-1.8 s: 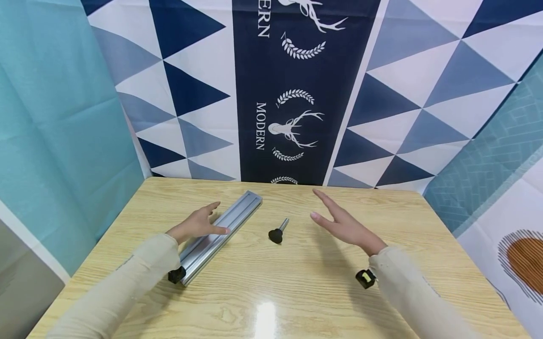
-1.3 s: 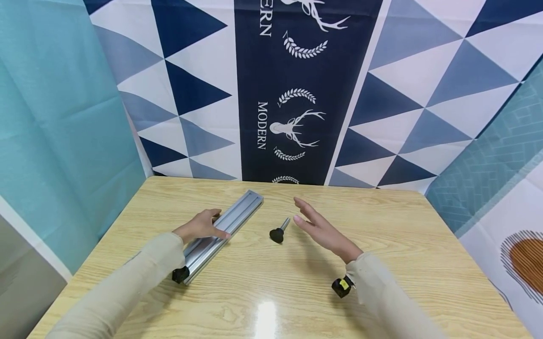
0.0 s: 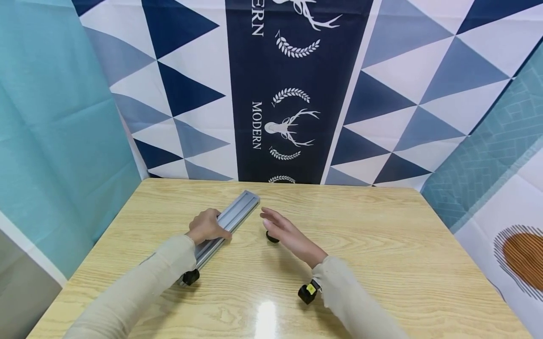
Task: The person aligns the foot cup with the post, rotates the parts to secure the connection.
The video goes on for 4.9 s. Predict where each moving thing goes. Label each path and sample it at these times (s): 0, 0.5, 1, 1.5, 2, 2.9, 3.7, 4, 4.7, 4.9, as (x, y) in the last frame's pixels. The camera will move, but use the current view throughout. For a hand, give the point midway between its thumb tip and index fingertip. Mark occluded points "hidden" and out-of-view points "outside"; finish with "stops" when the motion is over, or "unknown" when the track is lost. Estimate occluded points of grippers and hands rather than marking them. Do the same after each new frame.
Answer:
silver aluminum extrusion post: (216, 234) (218, 234) (218, 231) (216, 229) (220, 227) (220, 229) (238, 215) (242, 215) (245, 208) (245, 209)
left hand: (236, 229) (234, 227) (235, 225) (233, 223) (234, 225) (231, 221) (247, 210) (253, 212) (257, 210) (257, 211)
right hand: (272, 214) (260, 211) (255, 213) (252, 210) (252, 209) (254, 199) (257, 177) stops

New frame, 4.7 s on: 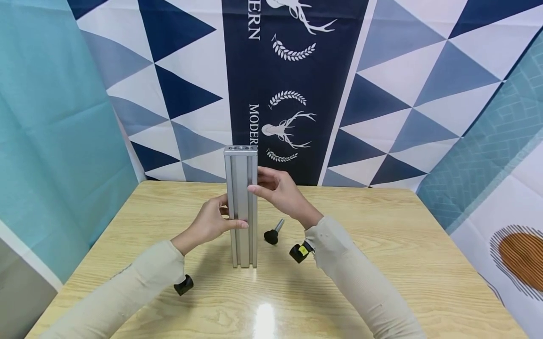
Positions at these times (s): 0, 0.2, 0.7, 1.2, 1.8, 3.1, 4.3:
left hand: (255, 212) (255, 212) (255, 216) (257, 212) (256, 213) (255, 172) (255, 170)
right hand: (257, 178) (257, 181) (257, 188) (259, 185) (264, 188) (282, 232) (283, 240)

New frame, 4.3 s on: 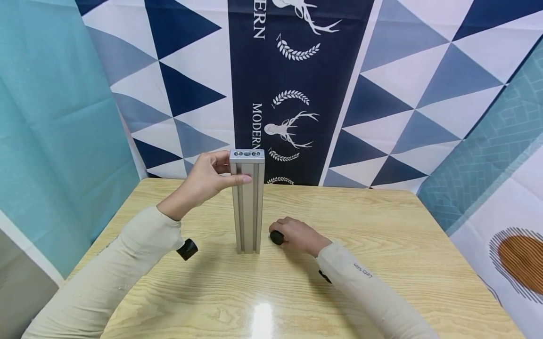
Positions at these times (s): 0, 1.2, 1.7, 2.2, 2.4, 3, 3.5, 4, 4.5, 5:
black foot cup with threaded stem: (277, 235) (303, 172) (303, 139) (282, 125) (271, 124) (262, 124) (253, 121) (246, 120) (247, 120) (242, 123)
right hand: (284, 239) (318, 166) (325, 132) (304, 115) (290, 114) (274, 113) (261, 112) (249, 111) (252, 110) (246, 112)

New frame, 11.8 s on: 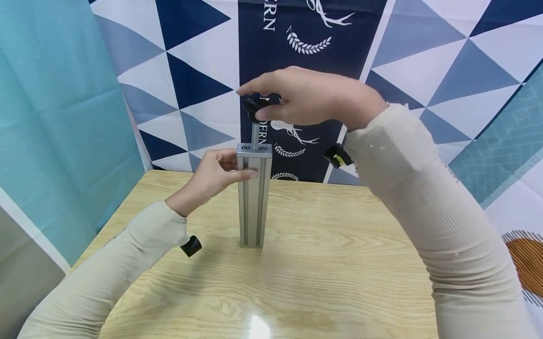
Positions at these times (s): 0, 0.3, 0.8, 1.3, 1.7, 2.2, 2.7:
right hand: (256, 104) (258, 106) (263, 114) (263, 116) (258, 107) (258, 112) (263, 107)

